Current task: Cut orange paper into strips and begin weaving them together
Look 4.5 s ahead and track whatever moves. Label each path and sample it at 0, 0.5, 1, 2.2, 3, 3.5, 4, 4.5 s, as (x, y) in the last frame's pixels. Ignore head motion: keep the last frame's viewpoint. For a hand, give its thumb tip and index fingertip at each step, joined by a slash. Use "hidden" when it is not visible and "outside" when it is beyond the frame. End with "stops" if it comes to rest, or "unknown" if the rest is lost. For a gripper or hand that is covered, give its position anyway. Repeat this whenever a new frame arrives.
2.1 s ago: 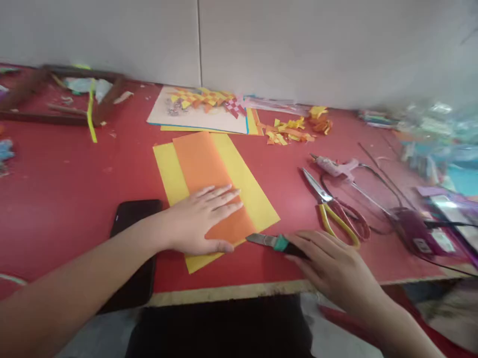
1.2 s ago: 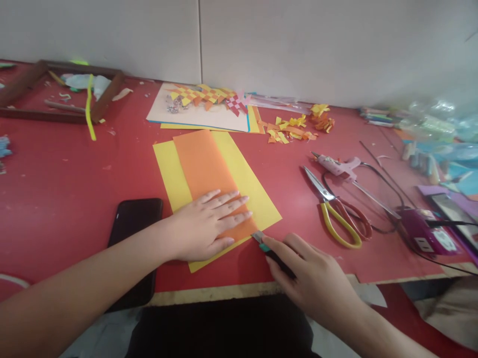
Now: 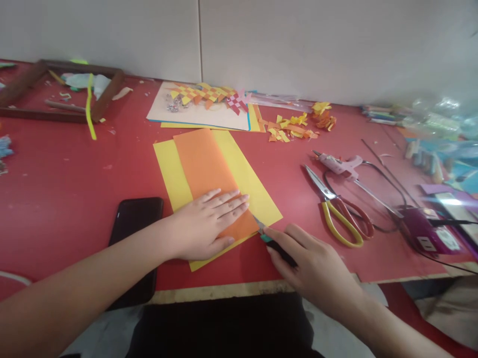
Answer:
green and black utility knife: (273, 245) (278, 235) (284, 243) (277, 232) (277, 231) (270, 223) (270, 221) (269, 217)
orange paper strip: (213, 180) (213, 180) (214, 179) (220, 197) stops
yellow paper sheet: (214, 191) (214, 191) (215, 190) (221, 205) stops
left hand: (236, 239)/(247, 206) (236, 239)/(248, 204) (242, 246)/(242, 194) (239, 225)/(237, 191) (238, 223)/(240, 194) (237, 224)/(234, 186) unknown
right hand: (276, 245)/(264, 232) (283, 239)/(271, 225) (289, 247)/(274, 234) (277, 237)/(270, 226) (276, 235)/(272, 226) (270, 227)/(266, 220) (270, 226)/(267, 217) (270, 221)/(268, 215)

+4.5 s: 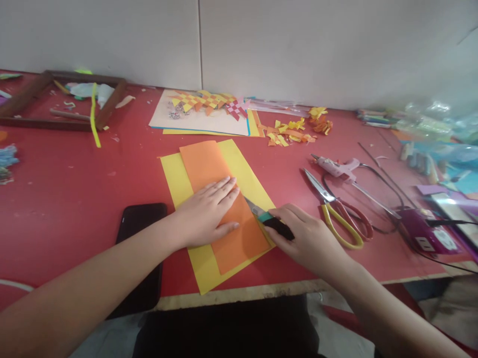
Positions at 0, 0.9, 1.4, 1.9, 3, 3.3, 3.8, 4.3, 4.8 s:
green and black utility knife: (270, 221) (263, 209) (262, 208) (265, 206) (257, 194) (255, 192) (254, 191) stops
left hand: (240, 225)/(238, 190) (240, 225)/(238, 189) (241, 226)/(239, 189) (241, 226)/(239, 189) (240, 225)/(230, 181) (240, 226)/(230, 181) unknown
right hand: (272, 225)/(269, 219) (262, 215)/(262, 210) (262, 212)/(262, 206) (264, 210)/(264, 205) (257, 198)/(258, 194) (256, 196)/(255, 192) (254, 194)/(254, 190) stops

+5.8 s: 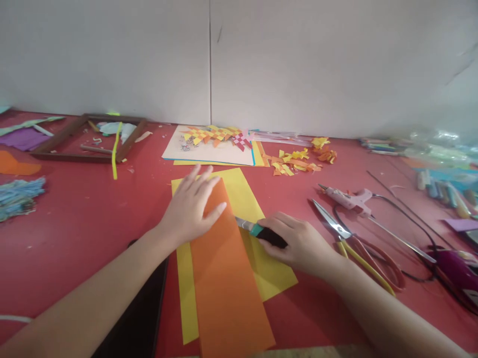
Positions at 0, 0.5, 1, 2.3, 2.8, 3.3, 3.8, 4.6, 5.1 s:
green and black utility knife: (261, 233) (259, 235) (256, 235) (251, 225) (250, 218) (243, 208) (239, 201) (254, 182) (278, 200)
left hand: (224, 203)/(218, 178) (231, 226)/(229, 198) (231, 226)/(226, 196) (231, 226)/(224, 192) (231, 226)/(225, 192) (231, 226)/(225, 192) (230, 225)/(223, 191) (231, 224)/(223, 190) (236, 211)/(232, 189)
right hand: (267, 237)/(260, 230) (261, 239)/(256, 230) (259, 239)/(257, 235) (254, 229)/(254, 227) (254, 224)/(255, 222) (245, 211)/(246, 210) (240, 204)/(242, 202) (257, 188)/(257, 187) (276, 195)/(268, 190)

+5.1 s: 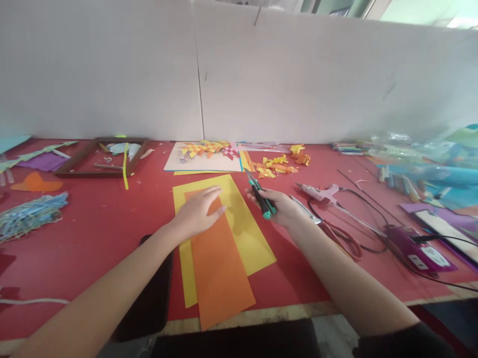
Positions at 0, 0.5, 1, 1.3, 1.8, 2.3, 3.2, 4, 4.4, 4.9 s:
green and black utility knife: (261, 197) (235, 212) (234, 213) (236, 214) (230, 214) (231, 212) (230, 213) (230, 214) (247, 196) (261, 192)
left hand: (226, 207)/(224, 191) (232, 198)/(228, 200) (235, 206)/(229, 201) (236, 207)/(230, 205) (221, 191)/(218, 201) (220, 192)/(220, 203) (218, 190)/(218, 202) (215, 189)/(215, 202) (217, 188)/(212, 184) (212, 206)/(204, 191)
right hand: (259, 193)/(252, 189) (240, 221)/(232, 212) (238, 219)/(233, 215) (240, 219)/(238, 218) (236, 216)/(232, 220) (238, 217)/(240, 225) (235, 217)/(237, 226) (237, 222)/(231, 221) (246, 203)/(248, 199) (267, 196)/(270, 188)

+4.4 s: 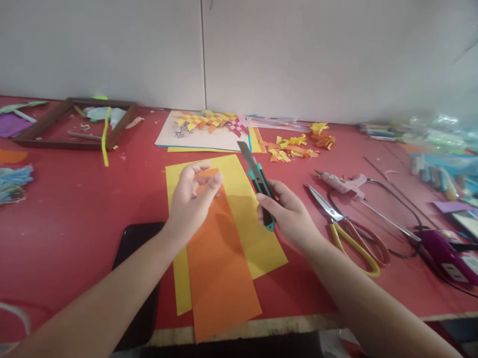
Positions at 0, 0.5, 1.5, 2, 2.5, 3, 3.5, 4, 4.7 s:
green and black utility knife: (258, 184) (273, 179) (277, 184) stops
orange paper strip: (214, 242) (214, 242) (214, 242) (214, 242) (214, 242) (216, 245) (219, 232) (233, 227) (252, 234)
yellow paper sheet: (218, 223) (218, 223) (218, 223) (218, 223) (218, 223) (218, 223) (227, 220) stops
left hand: (221, 174)/(213, 167) (213, 193)/(203, 174) (215, 193)/(205, 175) (214, 193)/(201, 173) (215, 192)/(204, 173) (219, 193)/(202, 172) (214, 185)/(209, 162) (220, 180)/(196, 142) (218, 175)/(210, 174)
right hand: (257, 194)/(257, 187) (279, 184)/(284, 174) (282, 178)/(274, 216) (274, 183)/(258, 192) (237, 218)/(236, 208) (236, 218)/(226, 205) (243, 210)/(232, 199) (248, 201)/(248, 208) (252, 200)/(258, 186)

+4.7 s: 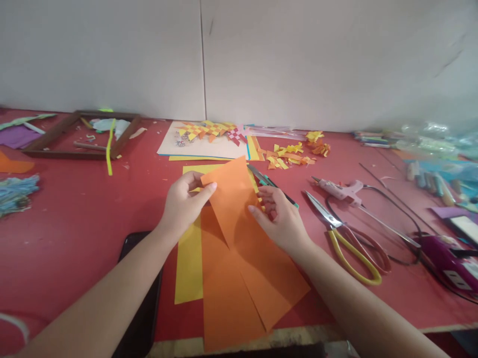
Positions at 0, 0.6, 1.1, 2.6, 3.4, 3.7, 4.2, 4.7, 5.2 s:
orange paper strip: (252, 241) (260, 247) (269, 246) (241, 240) (259, 236) (253, 235) (258, 244) (250, 253) (247, 248)
left hand: (218, 183)/(211, 181) (243, 230)/(243, 234) (207, 199)/(265, 213) (231, 206)/(232, 184) (231, 206)/(228, 183) (229, 205)/(231, 194) (236, 204)/(233, 188) (230, 266)/(230, 217) (228, 259)/(231, 219)
right hand: (252, 207)/(257, 193) (238, 238)/(250, 190) (234, 245)/(248, 190) (270, 258)/(256, 264) (256, 204)/(256, 204) (256, 202)/(277, 217) (262, 198)/(279, 215) (254, 207)/(269, 220) (253, 213)/(253, 204)

